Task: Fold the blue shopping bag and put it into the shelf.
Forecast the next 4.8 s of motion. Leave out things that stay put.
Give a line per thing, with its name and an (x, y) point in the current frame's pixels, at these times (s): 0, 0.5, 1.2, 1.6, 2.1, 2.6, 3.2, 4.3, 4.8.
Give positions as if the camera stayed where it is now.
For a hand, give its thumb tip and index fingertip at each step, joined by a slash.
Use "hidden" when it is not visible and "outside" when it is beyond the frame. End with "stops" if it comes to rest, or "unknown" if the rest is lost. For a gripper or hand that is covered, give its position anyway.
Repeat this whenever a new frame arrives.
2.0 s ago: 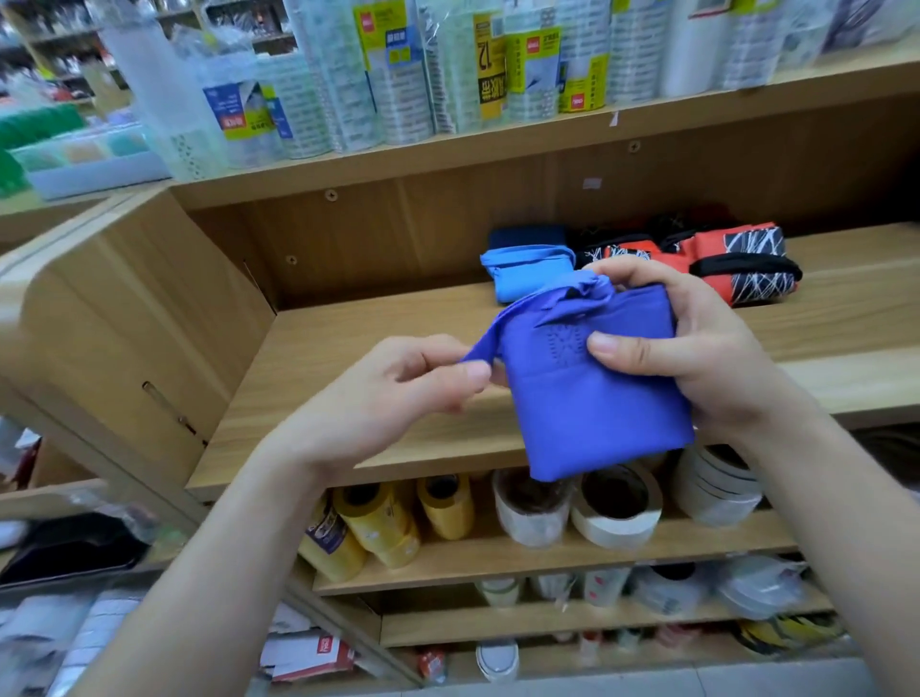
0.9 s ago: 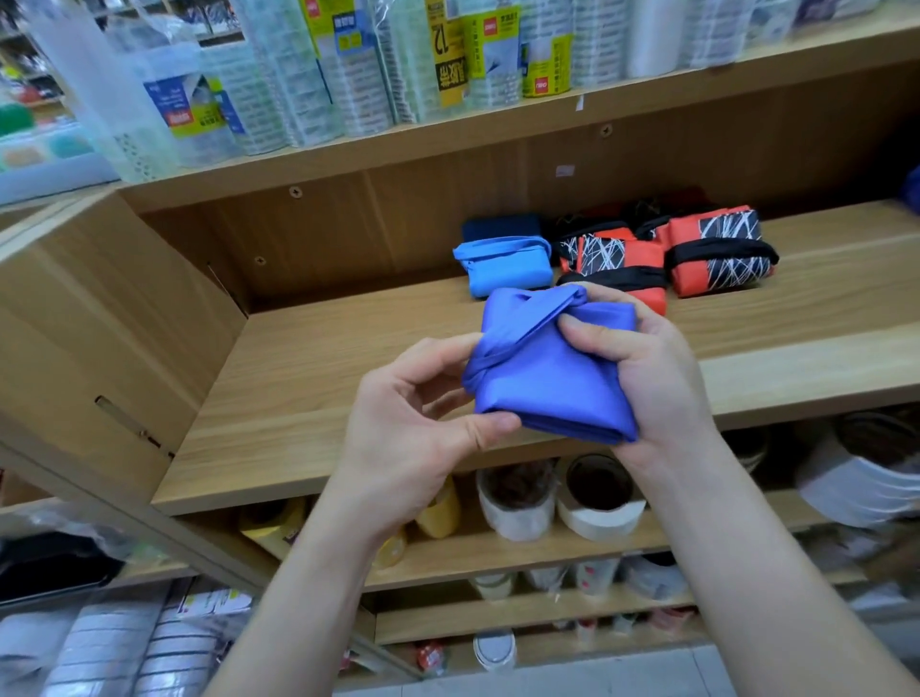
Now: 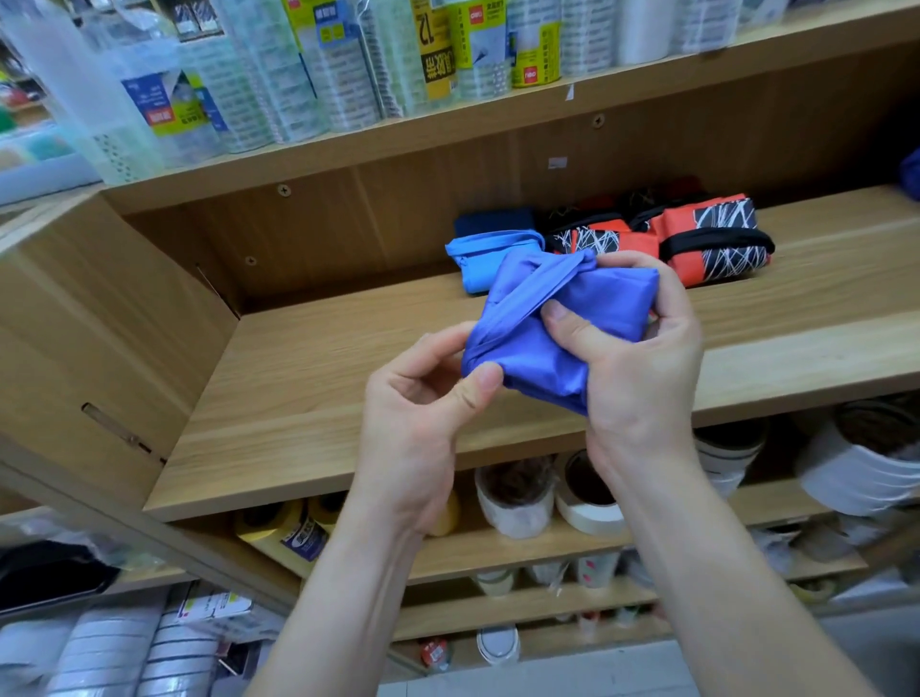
dark blue shopping bag: (558, 328) (573, 292) (564, 299) (533, 332) (578, 348) (770, 440) outside outside outside
left hand: (506, 378)/(503, 328) (522, 329)/(524, 303) (541, 365)/(552, 324) (550, 332)/(518, 287) (538, 378)/(562, 316) (728, 450)/(720, 352) outside outside outside
right hand: (538, 304)/(592, 266) (527, 311)/(622, 260) (604, 263)/(617, 245) (571, 275)/(546, 271) (682, 273)/(585, 288) (817, 445)/(845, 344) outside outside outside

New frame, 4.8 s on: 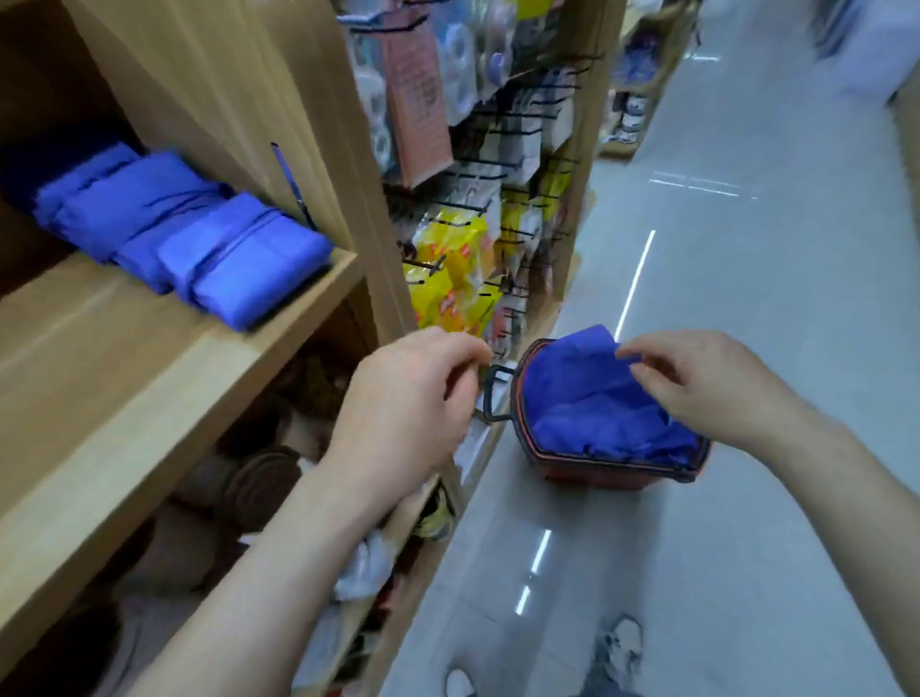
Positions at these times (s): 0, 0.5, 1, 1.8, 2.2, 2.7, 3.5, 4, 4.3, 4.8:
light blue shopping bag: hidden (663, 418) (663, 418) (658, 379) (690, 343) (668, 330) (679, 245) (649, 354) (663, 558) outside
left hand: (472, 363)/(487, 356) (640, 417)/(648, 419) (651, 425)/(653, 426) (713, 387)/(718, 388) (695, 352)/(671, 303) (636, 299)/(652, 292) (721, 191)/(680, 198) (698, 438)/(695, 392) (633, 602)/(621, 543) unknown
right hand: (640, 369)/(617, 361) (850, 415)/(838, 402) (705, 423)/(705, 409) (684, 413)/(672, 404) (717, 329)/(714, 342) (695, 332)/(696, 299) (743, 233)/(730, 226) (660, 276)/(660, 281) (692, 525)/(611, 491) outside

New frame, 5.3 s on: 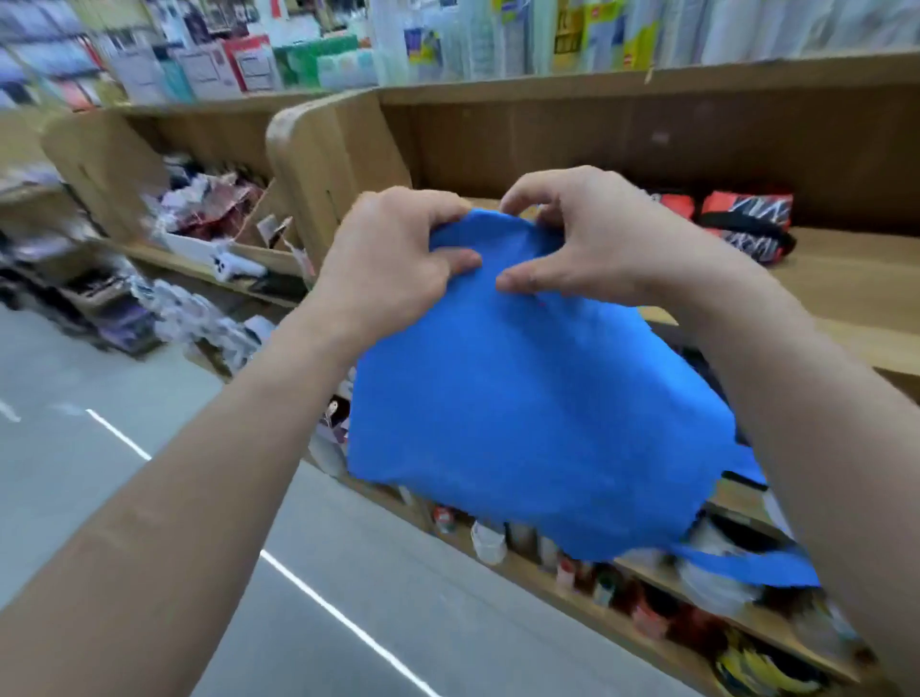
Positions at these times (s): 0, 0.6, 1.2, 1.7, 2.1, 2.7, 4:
light blue shopping bag: (532, 402) (546, 298) (457, 253) (429, 231) (441, 209) (454, 217) (461, 240)
left hand: (478, 251)/(472, 230) (444, 226)/(474, 189) (370, 227)/(377, 187) (360, 314)/(398, 245) (353, 258)/(377, 256) (371, 263)/(399, 239) (378, 251)/(395, 236)
right hand: (491, 281)/(490, 230) (508, 135)/(495, 134) (478, 250)/(491, 227) (454, 240)/(474, 232) (511, 267)/(523, 267) (524, 272)/(531, 258) (536, 263)/(556, 264)

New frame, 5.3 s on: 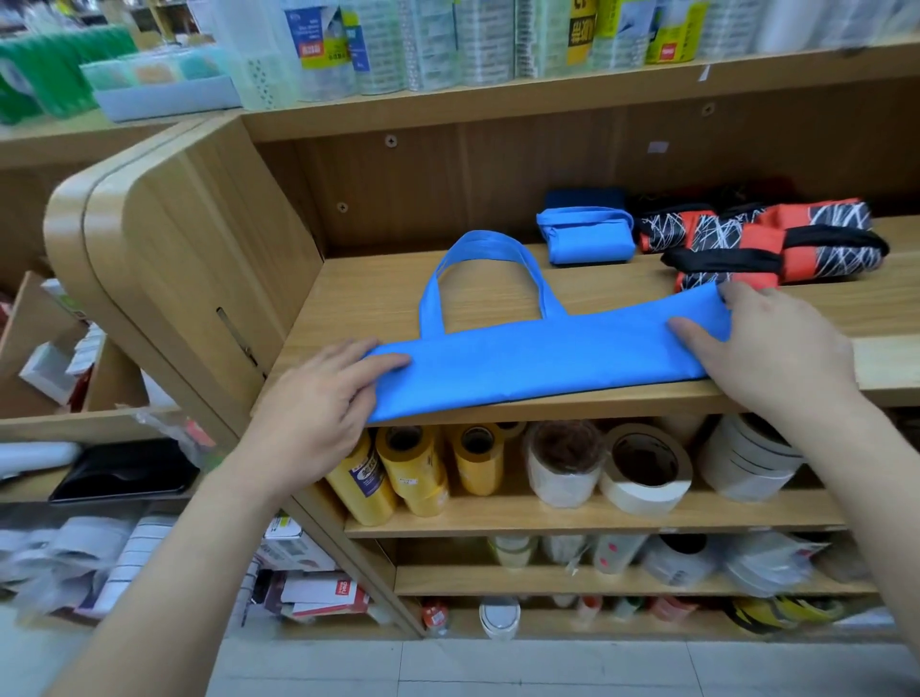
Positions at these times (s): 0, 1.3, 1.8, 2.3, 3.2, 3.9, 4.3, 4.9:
light blue shopping bag: (539, 356) (466, 424) (437, 368) (432, 320) (459, 380) (455, 343) (459, 359) (549, 367)
left hand: (375, 382)/(404, 362) (408, 344)/(425, 319) (399, 363)/(423, 367) (429, 373)/(398, 300) (416, 428)/(447, 396) (445, 355)/(437, 335) (452, 342)/(444, 327) (454, 455)/(464, 383)
right hand: (675, 317)/(728, 292) (539, 372)/(477, 354) (470, 370)/(484, 387) (468, 350)/(468, 326) (435, 324)/(446, 288) (478, 249)/(483, 301) (501, 291)/(470, 290) (509, 371)/(547, 349)

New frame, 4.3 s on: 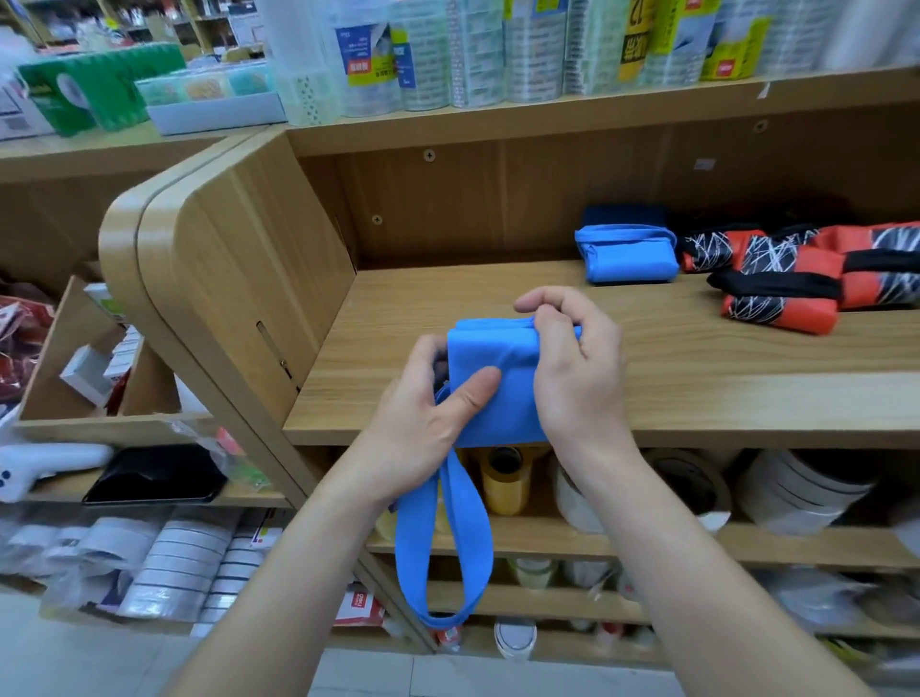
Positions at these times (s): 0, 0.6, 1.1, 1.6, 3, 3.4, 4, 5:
light blue shopping bag: (500, 382) (598, 396) (669, 387) (731, 390) (765, 444) (684, 379) (724, 405) (706, 416)
left hand: (496, 366)/(485, 348) (495, 484)/(504, 407) (502, 476)/(495, 384) (424, 375)/(433, 355) (460, 162)/(594, 240) (484, 120)/(640, 216) (575, 423)/(575, 384) (637, 263)/(688, 268)
right hand: (545, 313)/(514, 311) (560, 401)/(595, 376) (634, 367)/(631, 358) (681, 342)/(671, 343) (694, 417)/(628, 269) (618, 348)/(565, 297) (685, 359)/(660, 342) (670, 369)/(601, 309)

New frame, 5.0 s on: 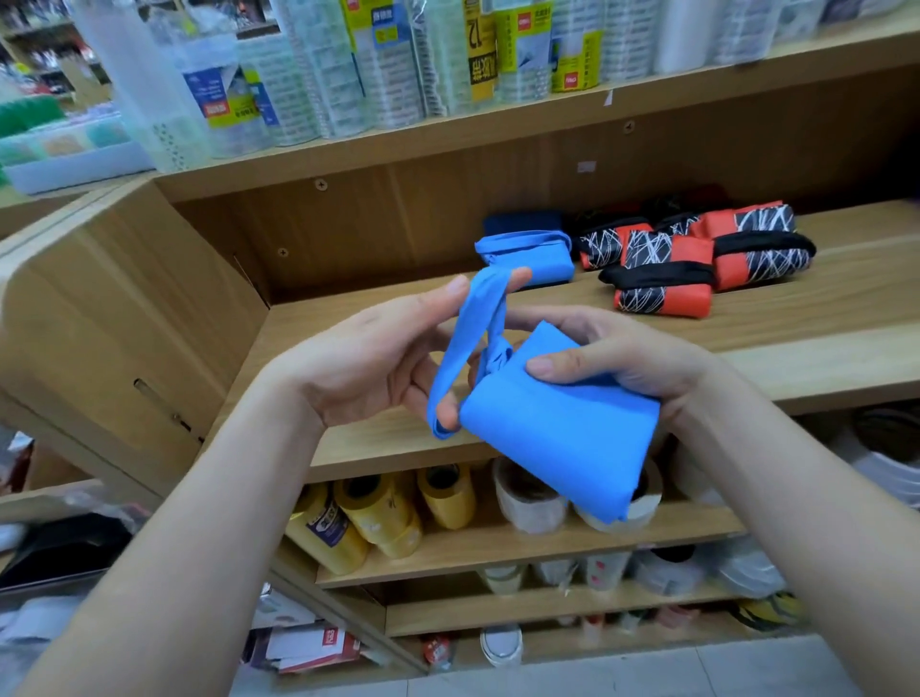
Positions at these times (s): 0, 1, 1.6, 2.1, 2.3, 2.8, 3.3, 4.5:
light blue shopping bag: (563, 420) (551, 340) (526, 319) (529, 367) (469, 292) (438, 274) (443, 273) hidden
left hand: (472, 283)/(533, 279) (520, 381)/(498, 379) (518, 376)/(502, 377) (506, 362)/(506, 347) (439, 294)/(444, 291) (418, 257)/(394, 262) (423, 268)/(405, 255) outside
right hand: (525, 379)/(468, 326) (574, 301)/(585, 293) (537, 304)/(577, 250) (534, 300)/(516, 301) (569, 284)/(561, 258) (647, 311)/(645, 262) (681, 293)/(677, 252) outside

